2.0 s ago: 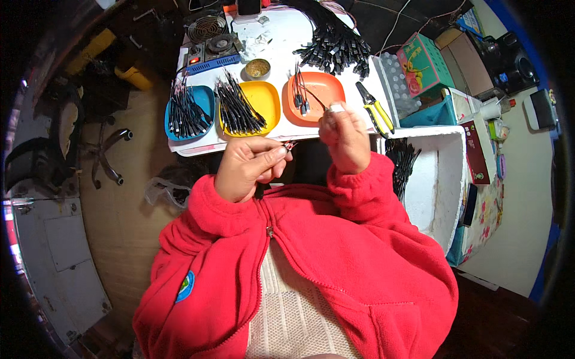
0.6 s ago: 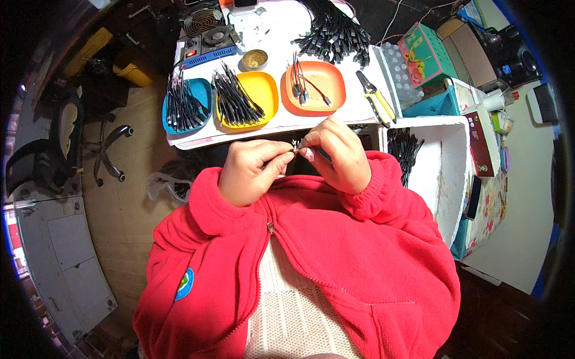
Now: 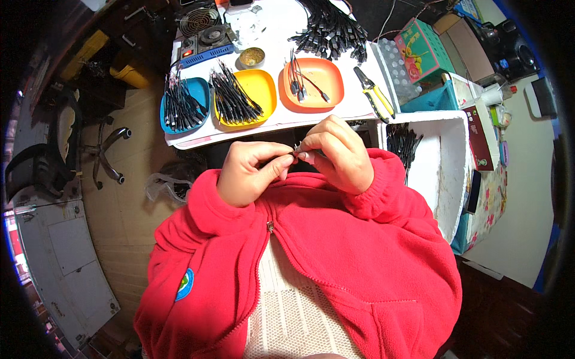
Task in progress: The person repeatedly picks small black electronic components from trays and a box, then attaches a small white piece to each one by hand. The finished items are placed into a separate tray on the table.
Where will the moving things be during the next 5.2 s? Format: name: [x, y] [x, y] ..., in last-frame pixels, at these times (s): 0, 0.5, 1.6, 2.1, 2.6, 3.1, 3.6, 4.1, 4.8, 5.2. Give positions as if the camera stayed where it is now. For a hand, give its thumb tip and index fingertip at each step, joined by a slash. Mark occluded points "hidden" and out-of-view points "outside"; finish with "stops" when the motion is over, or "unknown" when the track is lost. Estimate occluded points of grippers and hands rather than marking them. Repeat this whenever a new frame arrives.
black multi-head cable bundle: [295, 154] [285, 160] [289, 169] [286, 162] [289, 171] [289, 164] [290, 147] [200, 70] [211, 64] [215, 124]
left hand: [288, 162]/[290, 154] [277, 162]/[284, 162] [276, 169]/[284, 163] [280, 163]/[285, 160] [276, 172]/[291, 170] [280, 167]/[289, 161] [285, 151]/[293, 146] [247, 65]/[247, 61] [244, 67]/[244, 67] [240, 59]/[242, 53]
right hand: [305, 155]/[308, 147] [295, 161]/[297, 149] [300, 162]/[294, 166] [299, 167]/[301, 156] [301, 174]/[302, 161] [300, 163]/[301, 156] [295, 147]/[299, 140] [297, 109]/[295, 111] [302, 108]/[297, 107] [303, 109]/[297, 109]

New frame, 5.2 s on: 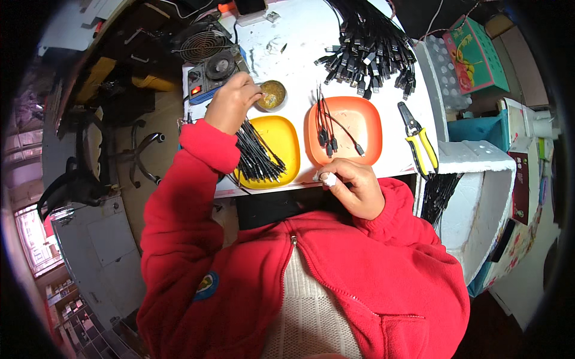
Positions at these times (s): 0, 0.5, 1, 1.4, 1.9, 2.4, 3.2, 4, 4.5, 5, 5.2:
black multi-head cable bundle: [235, 182] [234, 188] [226, 187] [227, 187] [224, 233] [401, 284] [453, 169] hidden hidden hidden hidden
short black connector cable: hidden hidden hidden hidden hidden hidden hidden [177, 147] [221, 198] [231, 202] [249, 213]
short black connector cable: hidden hidden hidden hidden hidden hidden hidden hidden [269, 126] [253, 160] [256, 206]
left hand: [256, 97]/[257, 90] [212, 73]/[210, 67] [213, 68]/[214, 62] [214, 67]/[215, 62] [216, 109]/[211, 104] [294, 236]/[303, 175] [241, 188]/[246, 181] [177, 148]/[178, 146] [205, 168]/[210, 165] [209, 176]/[218, 171] [224, 182]/[229, 176]
right hand: [328, 178]/[322, 177] [323, 181]/[319, 178] [324, 176]/[318, 177] [324, 177]/[317, 177] [312, 182]/[306, 174] [423, 256]/[417, 241] [453, 173]/[456, 164] [270, 129]/[279, 127] [268, 125]/[275, 123] [250, 147]/[257, 140] [251, 190]/[254, 184]

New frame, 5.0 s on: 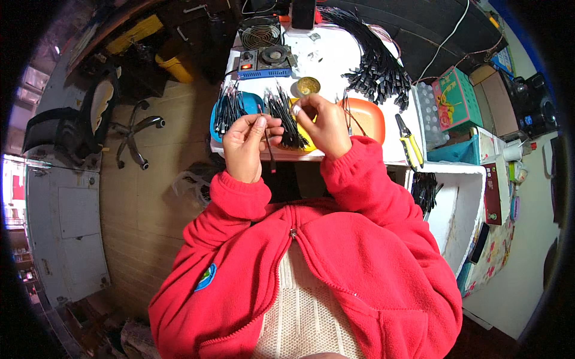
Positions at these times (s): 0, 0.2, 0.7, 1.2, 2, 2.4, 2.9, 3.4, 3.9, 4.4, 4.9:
short black connector cable: [270, 148] [290, 154] [304, 130] [315, 138] [322, 146] [317, 137] [316, 144] [326, 152] [340, 134] [341, 137] [331, 170]
short black connector cable: [294, 121] [295, 151] [309, 130] [316, 138] hidden hidden hidden hidden hidden hidden hidden
short black cable with wide plug: hidden hidden hidden hidden hidden [346, 126] [347, 131] [334, 145] [343, 133] [343, 136] [333, 176]
left hand: [260, 119]/[267, 118] [279, 120]/[284, 117] [300, 130]/[304, 124] [307, 141]/[314, 138] [315, 156]/[318, 145] [314, 139]/[318, 136] [320, 120]/[326, 119] [332, 125]/[339, 123] [336, 134]/[342, 132] [337, 137]/[344, 133] [335, 140]/[344, 142]
right hand: [296, 109]/[301, 107] [297, 135]/[298, 133] [315, 136]/[318, 130] [326, 135]/[321, 130] [330, 140]/[323, 136] [350, 112]/[351, 112] [351, 119]/[353, 121] [336, 148]/[340, 145] [354, 132]/[352, 130] stops

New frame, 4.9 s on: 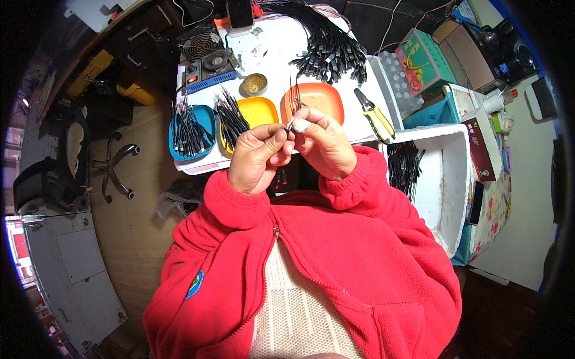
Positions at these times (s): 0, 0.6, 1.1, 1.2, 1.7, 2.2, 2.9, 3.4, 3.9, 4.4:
short black connector cable: [282, 166] [284, 134] [270, 128] [274, 130] [260, 147] [239, 98] [258, 138] [268, 137] [275, 141] [274, 138]
long black USB cable: hidden hidden [339, 47] [338, 43] [338, 29] [264, 161] [264, 151] [270, 137] hidden hidden
left hand: [278, 134]/[289, 134] [280, 137]/[288, 138] [267, 132]/[274, 135] [270, 134]/[278, 137] [257, 124]/[265, 126] [236, 58]/[245, 62] [250, 142]/[262, 137] [264, 142]/[273, 139] [271, 146]/[277, 141] [270, 145]/[275, 138]
right hand: [298, 124]/[293, 122] [304, 83]/[298, 84] [339, 42]/[347, 43] [337, 41]/[346, 41] [336, 29]/[341, 32] [283, 184]/[284, 178] [282, 133]/[280, 128] [290, 128]/[283, 121] [290, 134]/[285, 127] [285, 139]/[288, 132]

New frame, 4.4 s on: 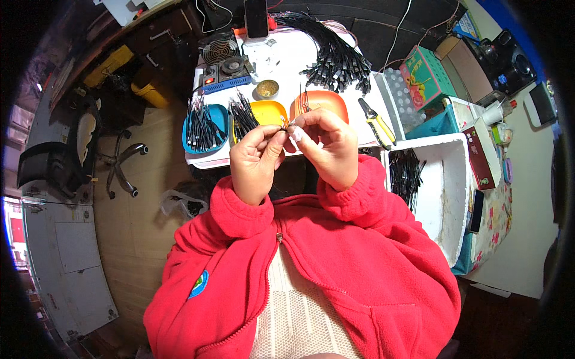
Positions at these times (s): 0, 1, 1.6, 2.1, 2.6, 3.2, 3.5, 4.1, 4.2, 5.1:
short black connector cable: [285, 129] [299, 150] [296, 144] [289, 159] [300, 170] [298, 149] [300, 149] [293, 155] [291, 156] [287, 164]
left hand: [281, 135]/[286, 130] [294, 154]/[304, 150] [288, 148]/[296, 145] [283, 164]/[289, 166] [292, 172]/[299, 178] [295, 157]/[296, 153] [286, 159]/[294, 147] [287, 163]/[290, 157] [283, 166]/[285, 156] [279, 166]/[283, 166]
right hand: [295, 131]/[297, 125] [309, 136]/[296, 134] [300, 130]/[306, 143] [336, 114]/[332, 129] [312, 170]/[311, 161] [311, 157]/[312, 142] [308, 154]/[309, 150] [300, 161]/[302, 151] [298, 158]/[302, 154] [313, 159]/[313, 147]

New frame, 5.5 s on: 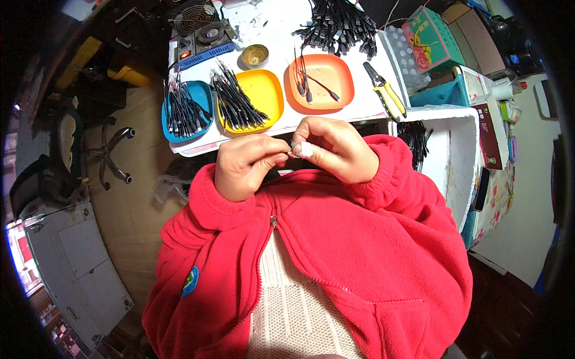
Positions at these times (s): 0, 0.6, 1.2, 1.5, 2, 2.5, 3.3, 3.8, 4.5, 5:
short black connector cable: [290, 154] [290, 149] [292, 162] [291, 159] [279, 122] [209, 62] [212, 57] [211, 101] [212, 117] [212, 118]
left hand: [281, 158]/[284, 151] [283, 152]/[287, 147] [283, 164]/[296, 161] [282, 162]/[291, 156] [267, 124]/[274, 118] [246, 64]/[250, 61] [246, 65]/[249, 62] [215, 46]/[216, 41] [201, 40]/[202, 36] [199, 39]/[201, 39]
right hand: [297, 154]/[298, 151] [301, 153]/[303, 144] [300, 161]/[303, 154] [298, 159]/[299, 150] [299, 126]/[299, 115] [322, 92]/[313, 105] [317, 93]/[310, 103] [314, 98]/[307, 108] [310, 98]/[305, 110] [308, 100]/[303, 108]

